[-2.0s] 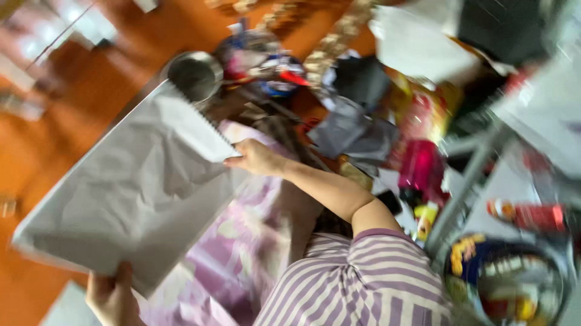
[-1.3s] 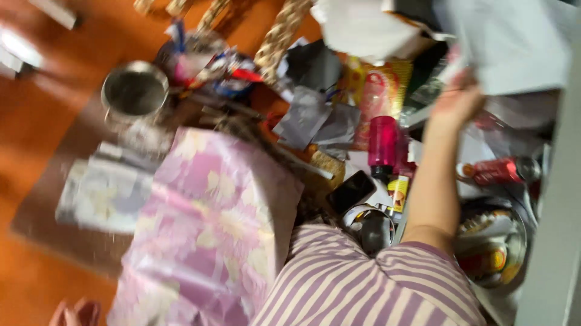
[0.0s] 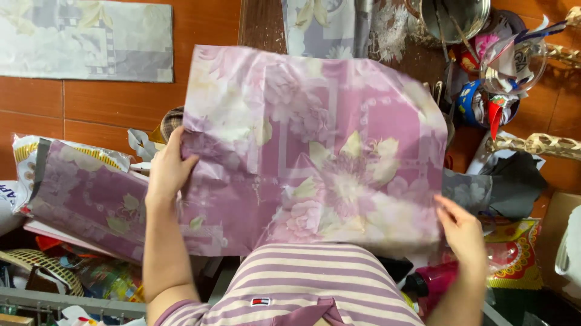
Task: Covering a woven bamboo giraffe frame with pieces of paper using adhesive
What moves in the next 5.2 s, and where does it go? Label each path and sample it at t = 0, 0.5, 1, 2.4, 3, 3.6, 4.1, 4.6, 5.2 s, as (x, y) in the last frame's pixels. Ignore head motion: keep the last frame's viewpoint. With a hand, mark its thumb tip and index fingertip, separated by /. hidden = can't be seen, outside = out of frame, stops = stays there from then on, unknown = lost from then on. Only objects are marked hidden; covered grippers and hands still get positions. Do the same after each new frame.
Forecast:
pink floral paper sheet: (313, 154) (318, 138) (315, 130) (309, 179) (309, 159) (310, 154) (306, 155) (300, 173) (309, 147)
left hand: (194, 160)/(183, 128) (324, 76)/(326, 47) (305, 95)/(288, 89) (273, 126)/(267, 123) (256, 210)/(257, 191) (285, 206)/(291, 196) (302, 197)/(299, 193) (294, 215)/(295, 210) (262, 138)/(254, 114)
right hand: (440, 215)/(438, 199) (341, 64)/(343, 38) (330, 107)/(335, 90) (326, 153)/(340, 148) (376, 200)/(380, 181) (322, 201)/(317, 193) (310, 194)/(315, 193) (313, 218)/(313, 216) (372, 133)/(381, 112)

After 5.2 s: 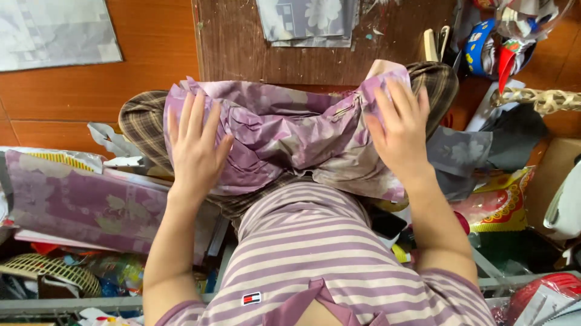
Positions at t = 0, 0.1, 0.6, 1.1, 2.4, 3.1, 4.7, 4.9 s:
pink floral paper sheet: (290, 136) (291, 140) (294, 138) (293, 130) (315, 127) (335, 120) (286, 138) (286, 138)
left hand: (235, 132)/(220, 104) (256, 101)/(244, 75) (282, 104)/(275, 95) (277, 96)/(271, 90) (407, 138)/(429, 117) (416, 126)/(437, 105) (204, 101)/(175, 63) (165, 82)/(152, 70)
right hand: (361, 114)/(371, 86) (333, 94)/(341, 67) (288, 103)/(294, 101) (313, 119)/(324, 105) outside/(580, 88) outside (275, 67)/(265, 39) (234, 58)/(228, 30)

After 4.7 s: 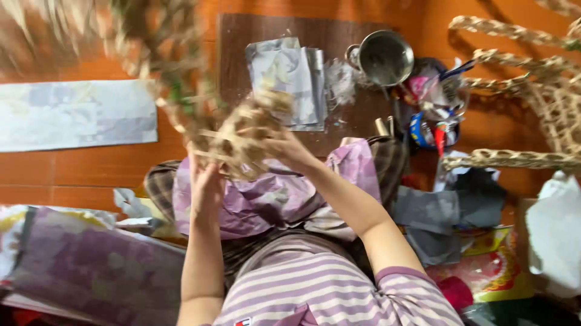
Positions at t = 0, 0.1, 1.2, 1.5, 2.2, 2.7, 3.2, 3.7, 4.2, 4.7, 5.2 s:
woven bamboo giraffe frame: (168, 77) (136, 107) (102, 105) stops
small grey floral paper scrap: (427, 208) (427, 208) (427, 208) (438, 217) (435, 178) stops
grey cut paper piece: hidden hidden hidden (503, 221) (503, 221) (472, 221) (542, 181) (418, 178) (358, 169) (278, 143) (250, 139)
grey folded paper piece: hidden hidden hidden hidden hidden hidden hidden hidden hidden (402, 184) (416, 241)
left hand: (213, 164)/(198, 144) (189, 160)/(181, 155) (271, 164)/(273, 146) (268, 166)/(273, 151) (269, 174)/(270, 162) (270, 174)/(274, 160) (301, 178)/(308, 163) (334, 180)/(319, 161) (320, 175)/(308, 160) (252, 143)/(247, 137) (261, 145)/(264, 128)
right hand: (262, 142)/(255, 127) (237, 142)/(234, 127) (416, 208)/(416, 207) (397, 218)/(409, 216) (397, 195)/(421, 177) (392, 225)/(398, 226) (461, 211)/(464, 200) (331, 179)/(334, 172) (309, 178)/(317, 179) (440, 201)/(457, 186) (411, 205)/(420, 191)

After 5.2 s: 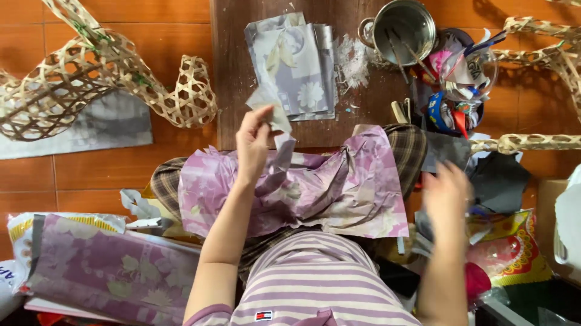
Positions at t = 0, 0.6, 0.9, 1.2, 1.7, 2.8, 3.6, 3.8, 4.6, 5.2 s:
grey cut paper piece: (274, 131) (276, 98) (283, 60) (288, 78) (295, 70) (226, 83) (240, 87) (243, 88) (252, 78) (254, 92)
wooden glue brush: (415, 57) (415, 57) (415, 57) (407, 45) (420, 54) (300, 87) (310, 146) (334, 138) (303, 128) (314, 96)
left hand: (268, 124)/(272, 106) (265, 133)/(264, 116) (259, 113)/(257, 112) (260, 116)/(260, 119) (263, 124)/(250, 106) (285, 143)/(284, 121) (280, 140)/(285, 120) (281, 140)/(286, 121) (277, 137)/(283, 119) (251, 131)/(245, 123)
right hand: (426, 186)/(436, 171) (282, 126)/(273, 109) (329, 100)/(320, 94) (390, 62)/(393, 56) (431, 75)/(433, 67) (315, 115)/(306, 93) (331, 168)/(326, 161) (349, 160)/(345, 153) (317, 136)/(315, 135) (314, 121)/(314, 113)

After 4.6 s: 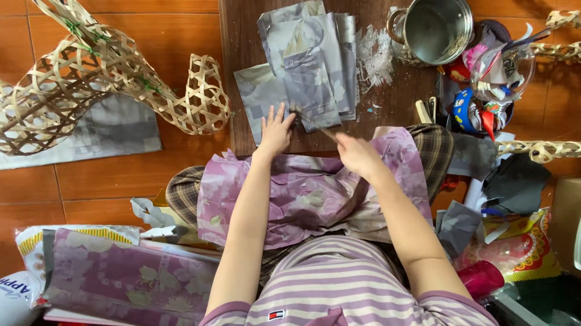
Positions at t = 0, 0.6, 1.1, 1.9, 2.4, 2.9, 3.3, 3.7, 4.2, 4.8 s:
wooden glue brush: (322, 129) (337, 99) (260, 112) (273, 132) (277, 152) (276, 158) (305, 154) (299, 116) (314, 112) (269, 98)
left hand: (289, 133)/(295, 114) (262, 127)/(256, 119) (263, 122)/(260, 124) (256, 112)/(258, 112) (249, 112)/(255, 114) (252, 113)/(257, 115) (255, 118)/(258, 115) stops
right hand: (340, 141)/(336, 138) (338, 126)/(336, 115) (294, 138)/(276, 120) (306, 157)/(293, 133) (308, 176)/(299, 160) (304, 179)/(295, 166) (326, 175)/(318, 165) (320, 148)/(314, 138) (323, 135)/(317, 126) (295, 116)/(289, 110)

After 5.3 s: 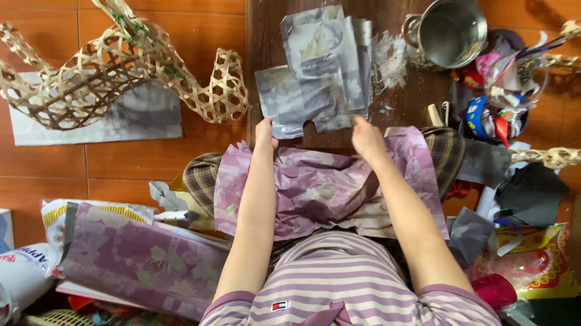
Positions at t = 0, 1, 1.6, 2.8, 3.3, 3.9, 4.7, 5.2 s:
woven bamboo giraffe frame: (104, 72) (104, 72) (104, 72) (164, 86) (185, 84) (244, 110) (243, 113) (247, 115)
grey cut paper piece: (304, 100) (299, 93) (285, 94) (390, 142) (384, 138) (321, 100) (282, 129) (292, 131)
wooden glue brush: (343, 104) (444, 70) stops
left hand: (273, 117)/(273, 117) (275, 99)/(274, 94) (236, 117)/(224, 103) (169, 23)/(146, 18) (172, 39)/(160, 26) (290, 144)/(287, 136) (257, 111)/(254, 108) (244, 100)/(247, 108)
right hand: (353, 127)/(348, 123) (383, 91)/(372, 84) (325, 86)/(311, 84) (411, 147)/(397, 134) (407, 132)/(395, 115) (302, 125)/(296, 107) (274, 170)/(263, 128) (343, 103)/(335, 119)

